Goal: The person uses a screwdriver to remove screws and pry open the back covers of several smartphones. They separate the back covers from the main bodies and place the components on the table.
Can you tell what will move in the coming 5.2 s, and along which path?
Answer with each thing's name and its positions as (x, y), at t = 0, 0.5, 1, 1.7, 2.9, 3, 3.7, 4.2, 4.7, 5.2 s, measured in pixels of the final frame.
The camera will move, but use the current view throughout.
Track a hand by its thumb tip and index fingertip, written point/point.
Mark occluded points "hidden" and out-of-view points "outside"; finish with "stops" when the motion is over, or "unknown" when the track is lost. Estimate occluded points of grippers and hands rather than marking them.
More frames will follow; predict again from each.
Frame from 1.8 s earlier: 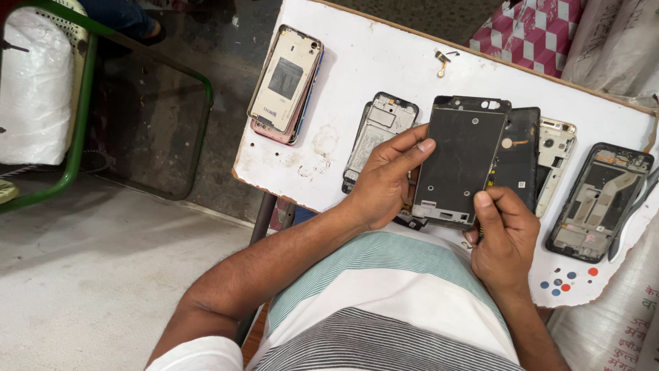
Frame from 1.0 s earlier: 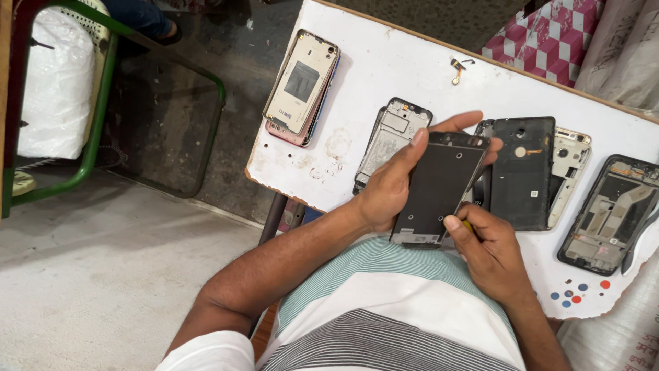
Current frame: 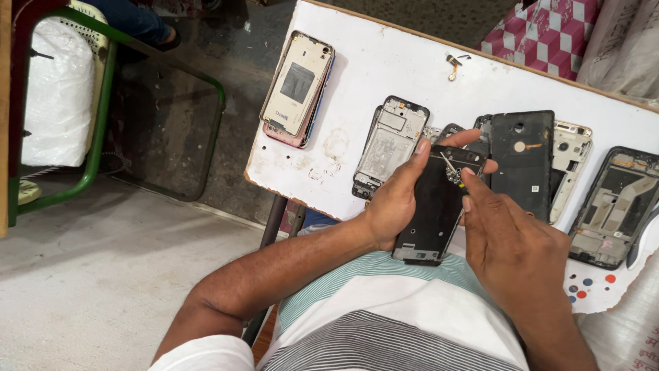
black phone midframe plate: (438, 206) (442, 205) (379, 176) (347, 163) (418, 174) (433, 181) (448, 196) (447, 197) (450, 199) (444, 194)
yellow screwdriver: (462, 184) (514, 174) outside (515, 279) (539, 231) (509, 226) stops
left hand: (420, 138)/(475, 134) (421, 140)/(481, 141) (355, 122)/(396, 111) (313, 117)/(349, 102) (380, 120)/(433, 115) (400, 122)/(458, 121) (417, 150)/(432, 137) (412, 153)/(431, 143) (413, 153)/(434, 137) (412, 146)/(428, 127)
right hand: (467, 202)/(467, 171) (518, 185)/(538, 155) (651, 183)/outside (493, 276)/(516, 276) (498, 225)/(526, 230) (470, 227)/(498, 231) (469, 228)/(495, 237) (470, 229)/(494, 238) (475, 231)/(497, 240) (474, 231)/(495, 234)

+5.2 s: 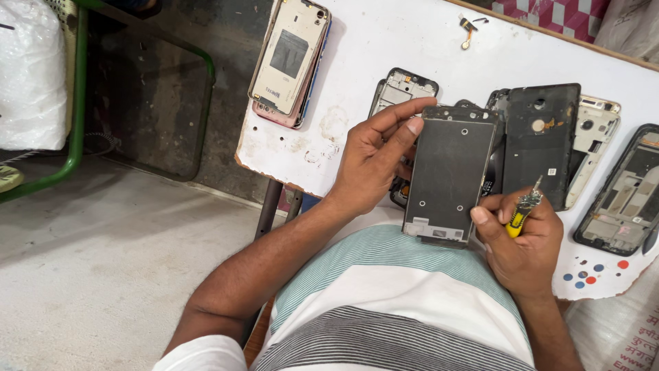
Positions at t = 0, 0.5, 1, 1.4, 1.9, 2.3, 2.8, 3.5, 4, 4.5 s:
black phone midframe plate: (450, 175) (475, 161) (464, 138) (465, 141) (472, 130) (435, 131) (429, 130) (428, 131) (344, 53) (367, 68)
yellow screwdriver: (523, 210) (546, 212) (534, 222) (535, 222) (535, 235) (509, 256) (511, 215) (515, 217) (522, 218) (515, 219)
left hand: (416, 123)/(434, 101) (434, 189)/(440, 138) (430, 172)/(432, 125) (431, 172)/(431, 125) (446, 189)/(424, 103) (398, 102)/(474, 114) (388, 103)/(467, 113) (380, 109)/(469, 115) (377, 101)/(336, 39) (392, 112)/(336, 33)
right hand: (482, 214)/(504, 217) (503, 204)/(526, 213) (476, 218)/(511, 225) (479, 220)/(515, 224) (482, 206)/(524, 223) (455, 218)/(494, 244) (491, 209)/(513, 208) (495, 209)/(520, 210) (500, 211)/(525, 212) (496, 216)/(516, 215)

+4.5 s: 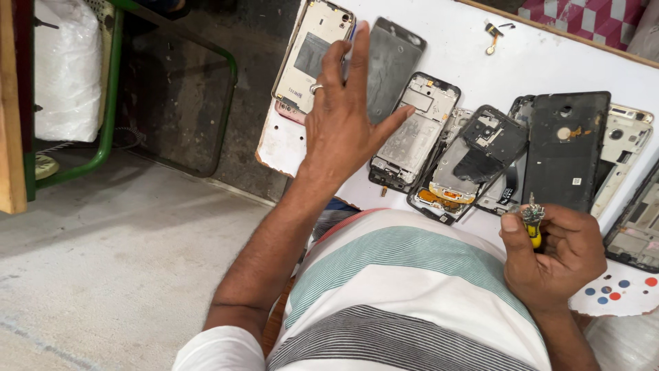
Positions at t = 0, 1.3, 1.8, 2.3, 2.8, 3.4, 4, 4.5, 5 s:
black phone midframe plate: (389, 67) (371, 75) stops
yellow screwdriver: (532, 224) (526, 214) (579, 175) (611, 165) (627, 182) (627, 171) (610, 157) (583, 159) (571, 190)
silver phone midframe: (416, 128) (422, 132) (479, 176) (505, 182) (514, 190) (525, 170) (508, 181) (491, 184) (485, 179)
left hand: (411, 111)/(360, 31) (407, 150)/(395, 94) (435, 150)/(488, 167) (473, 194)/(482, 182) (474, 201)/(459, 199) (465, 161)/(483, 181) (461, 157)/(513, 187) (455, 147)/(513, 189) (455, 148)/(505, 189)
right hand: (513, 220)/(534, 220) (508, 210)/(530, 208) (537, 176)/(575, 172) (568, 172)/(590, 161) (579, 167)/(591, 203) (589, 175)/(583, 177) (573, 163)/(570, 154) (549, 167)/(544, 165) (564, 184)/(574, 167)

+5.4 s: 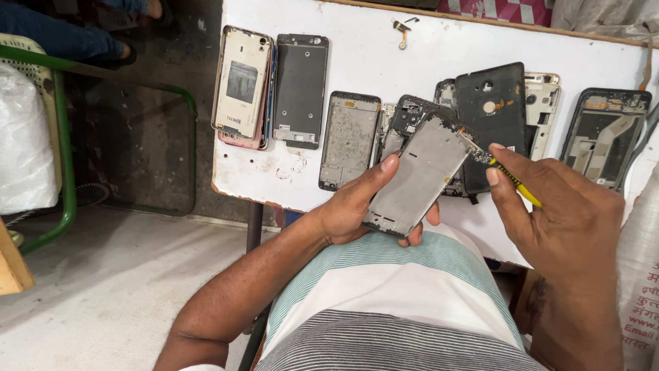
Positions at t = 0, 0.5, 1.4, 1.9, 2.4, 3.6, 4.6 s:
yellow screwdriver: (499, 169) (486, 157) (523, 157) (526, 151) (504, 164) (506, 153) (470, 187)
silver phone midframe: (418, 175) (416, 175) (451, 171) (454, 185) (428, 198) (435, 179) (394, 194)
left hand: (389, 154)/(440, 181) (383, 149)/(440, 180) (434, 209)/(429, 183) (447, 242)/(430, 165) (426, 203)/(445, 170) (419, 184)/(431, 153) (397, 199)/(432, 127)
right hand: (493, 169)/(501, 144) (483, 165)/(492, 141) (488, 160)/(494, 156) (503, 167)/(498, 164) (474, 164)/(482, 168) (473, 167)/(482, 161) (464, 187)/(468, 165)

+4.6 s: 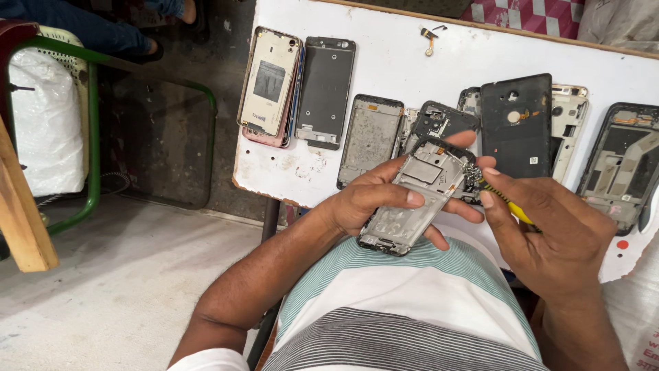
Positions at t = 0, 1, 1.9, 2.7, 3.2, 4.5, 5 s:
yellow screwdriver: (494, 193) (492, 190) (509, 195) (510, 180) (517, 171) (512, 175) (499, 175)
silver phone midframe: (416, 196) (427, 203) (416, 183) (457, 179) (460, 177) (311, 83) (311, 83)
left hand: (420, 200)/(457, 131) (431, 198)/(450, 142) (418, 176)/(426, 111) (434, 183)/(426, 109) (431, 167)/(438, 131) (358, 152)/(346, 126) (377, 197)/(350, 130)
right hand: (487, 192)/(493, 170) (491, 195)/(497, 172) (502, 196)/(510, 175) (489, 191)/(513, 151) (494, 185)/(517, 145) (501, 193)/(516, 161) (487, 195)/(501, 162)

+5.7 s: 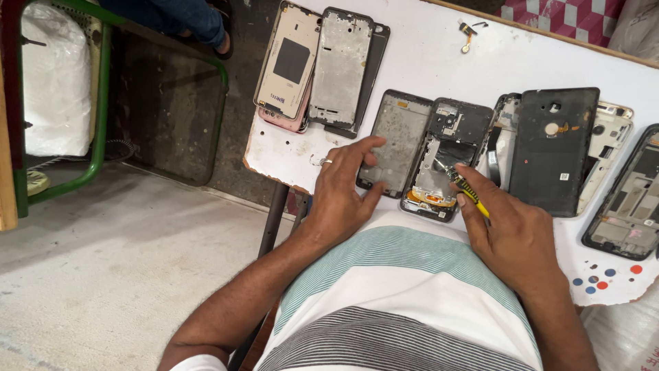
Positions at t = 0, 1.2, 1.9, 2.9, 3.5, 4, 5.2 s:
yellow screwdriver: (465, 189) (493, 195) (421, 169) hidden hidden (486, 197) hidden
stained gray phone midframe: (394, 143) (360, 177) (382, 191) (476, 168) (463, 179) (464, 183) (451, 194)
left hand: (382, 185)/(377, 133) (336, 222)/(316, 170) (339, 204)/(356, 146) (422, 136)/(430, 91) (455, 132)/(473, 120) (451, 152)/(464, 135) (430, 114)/(451, 123)
right hand: (460, 200)/(463, 165) (485, 198)/(495, 169) (411, 203)/(428, 194) (487, 183)/(475, 171) (470, 191)/(458, 189) (464, 195)/(459, 198) (474, 190)/(459, 194)

